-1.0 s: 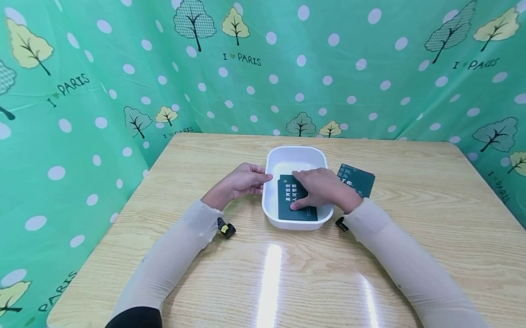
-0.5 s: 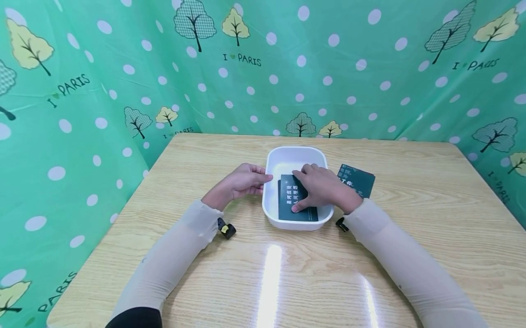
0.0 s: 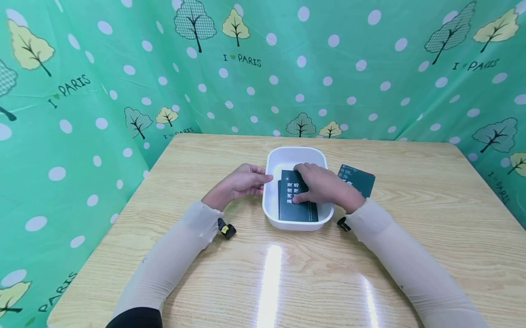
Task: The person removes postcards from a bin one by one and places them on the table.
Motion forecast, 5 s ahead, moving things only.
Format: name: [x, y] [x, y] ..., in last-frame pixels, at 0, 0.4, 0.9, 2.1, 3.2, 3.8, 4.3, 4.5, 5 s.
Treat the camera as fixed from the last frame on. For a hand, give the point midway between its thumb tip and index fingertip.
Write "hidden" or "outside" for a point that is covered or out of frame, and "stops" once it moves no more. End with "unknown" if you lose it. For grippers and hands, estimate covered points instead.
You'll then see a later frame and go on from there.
dark green postcard with white text: [298, 194] [297, 194] [296, 194] [313, 166] [361, 148] [356, 174] [355, 183] stops
right hand: [291, 185] [289, 184] [292, 173] [322, 142] [378, 122] [365, 144] [352, 163] [350, 169] [350, 174]

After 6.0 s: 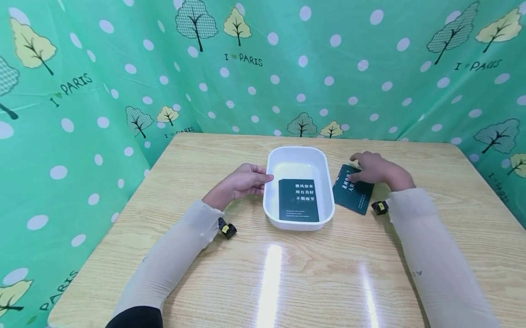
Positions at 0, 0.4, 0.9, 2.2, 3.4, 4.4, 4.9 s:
dark green postcard with small print: [298, 200] [298, 200] [298, 200] [298, 200] [299, 195] [301, 189] [307, 169]
right hand: [348, 168] [333, 152] [308, 162] [292, 193] [293, 188] [298, 165] [311, 148]

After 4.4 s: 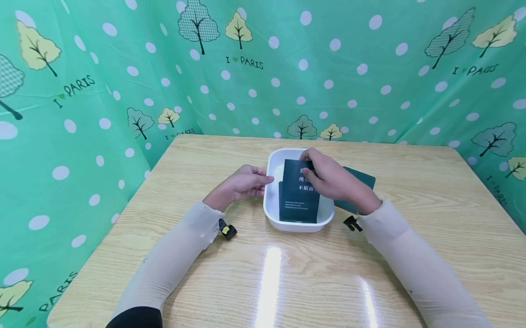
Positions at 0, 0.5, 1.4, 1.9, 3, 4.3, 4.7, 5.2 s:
dark green postcard with small print: [302, 190] [307, 171] [345, 147] [360, 149] [355, 185] [351, 190] stops
right hand: [299, 167] [311, 149] [360, 122] [376, 123] [355, 169] [352, 176] [352, 176] [338, 157]

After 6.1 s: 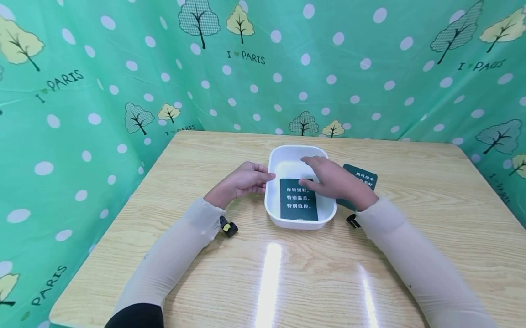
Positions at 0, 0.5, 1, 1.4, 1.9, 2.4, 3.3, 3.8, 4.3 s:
dark green postcard with three lines of large text: [298, 200] [298, 200] [299, 199] [300, 198] [300, 196] [301, 193] [305, 182] [318, 164] [338, 153]
right hand: [298, 171] [294, 183] [294, 191] [295, 192] [295, 191] [295, 183] [306, 157] [327, 138] [350, 126]

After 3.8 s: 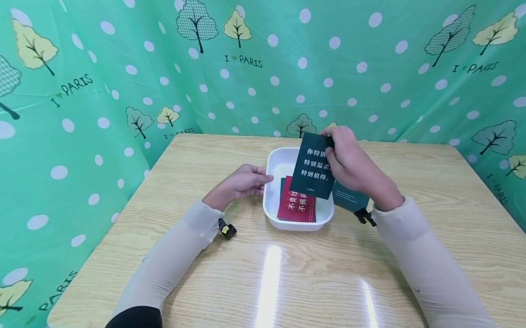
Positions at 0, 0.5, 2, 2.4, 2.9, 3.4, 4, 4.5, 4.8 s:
dark green postcard with three lines of large text: [315, 166] [333, 155] [355, 173] [353, 183] [353, 186] stops
right hand: [323, 140] [346, 128] [363, 146] [359, 159] [360, 168] [357, 172] [356, 173] [349, 159] [336, 152]

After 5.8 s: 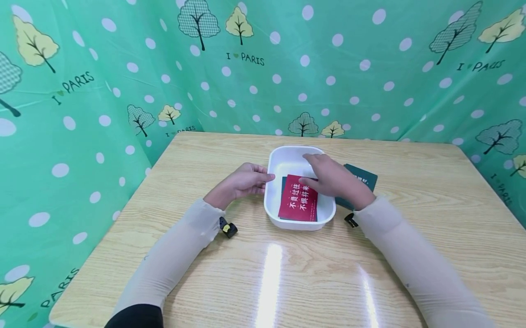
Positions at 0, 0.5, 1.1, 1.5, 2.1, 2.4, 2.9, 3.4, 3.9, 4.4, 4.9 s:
red postcard with white text: [299, 198] [299, 198] [299, 198] [300, 196] [300, 194] [300, 194] [301, 191] [303, 181] [315, 163] [337, 145] [360, 140]
right hand: [300, 171] [293, 183] [294, 191] [294, 190] [294, 187] [295, 183] [298, 169] [305, 157] [323, 137] [354, 119] [381, 111]

